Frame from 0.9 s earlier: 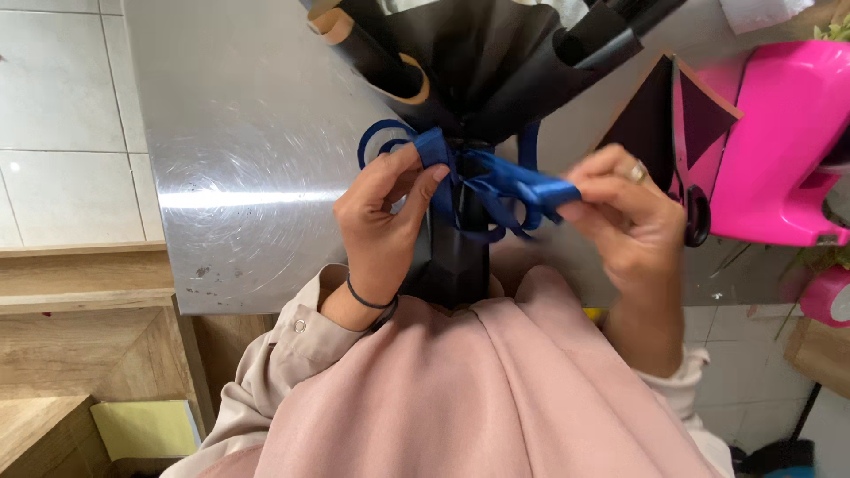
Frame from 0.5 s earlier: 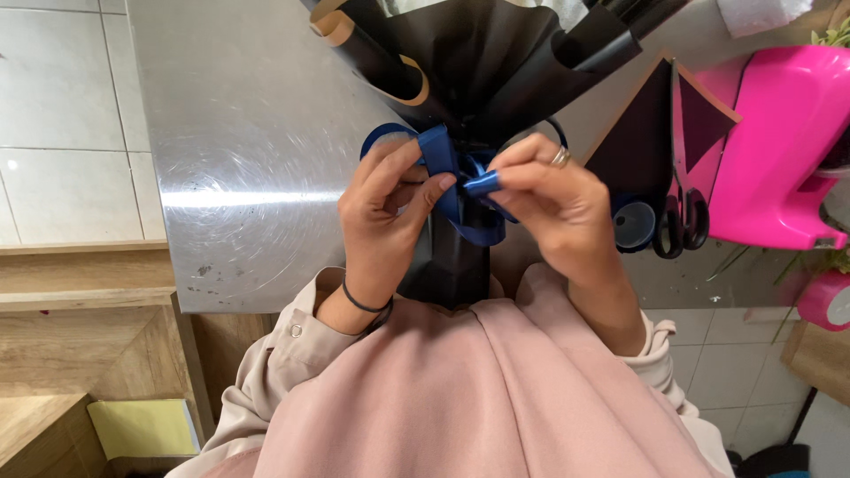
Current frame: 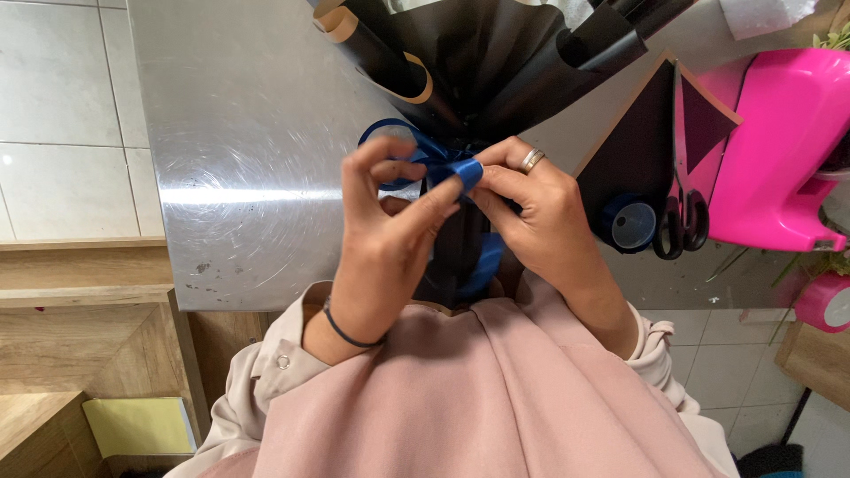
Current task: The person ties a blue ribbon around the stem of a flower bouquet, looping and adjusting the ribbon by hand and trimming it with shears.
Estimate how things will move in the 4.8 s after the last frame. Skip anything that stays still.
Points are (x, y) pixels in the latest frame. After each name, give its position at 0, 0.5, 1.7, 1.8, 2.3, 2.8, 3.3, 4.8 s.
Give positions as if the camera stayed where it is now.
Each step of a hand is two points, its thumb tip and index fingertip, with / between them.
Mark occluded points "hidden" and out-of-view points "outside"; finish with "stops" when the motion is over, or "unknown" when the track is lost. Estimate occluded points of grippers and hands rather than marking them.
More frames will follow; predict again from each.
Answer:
blue satin ribbon: (449, 170) (449, 176) (445, 176) (446, 176) (453, 173) (458, 152) (462, 152) (471, 161)
left hand: (446, 200)/(459, 189) (468, 227)/(448, 207) (443, 193)/(445, 208) (447, 190)/(449, 207) (426, 167)/(426, 187) (389, 153)/(383, 161) (346, 193)/(340, 144) (447, 151)/(459, 129)
right hand: (470, 183)/(461, 181) (486, 189)/(476, 184) (474, 201)/(464, 163) (484, 180)/(472, 156) (506, 139)/(510, 133) (560, 120)/(558, 127) (577, 125)/(578, 120) (541, 172)/(563, 175)

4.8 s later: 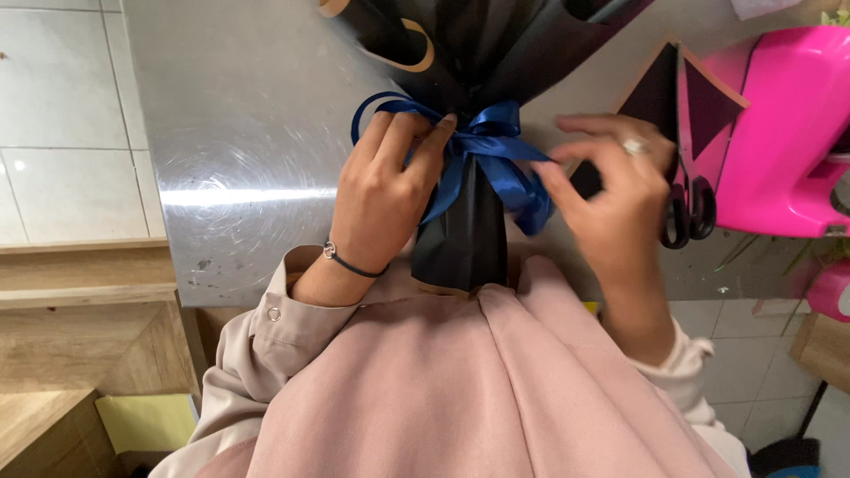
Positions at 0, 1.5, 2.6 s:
left hand: (437, 136)/(449, 113) (414, 137)/(419, 135) (350, 177)/(378, 163)
right hand: (534, 155)/(558, 158) (577, 102)/(573, 119) (557, 110)/(551, 129)

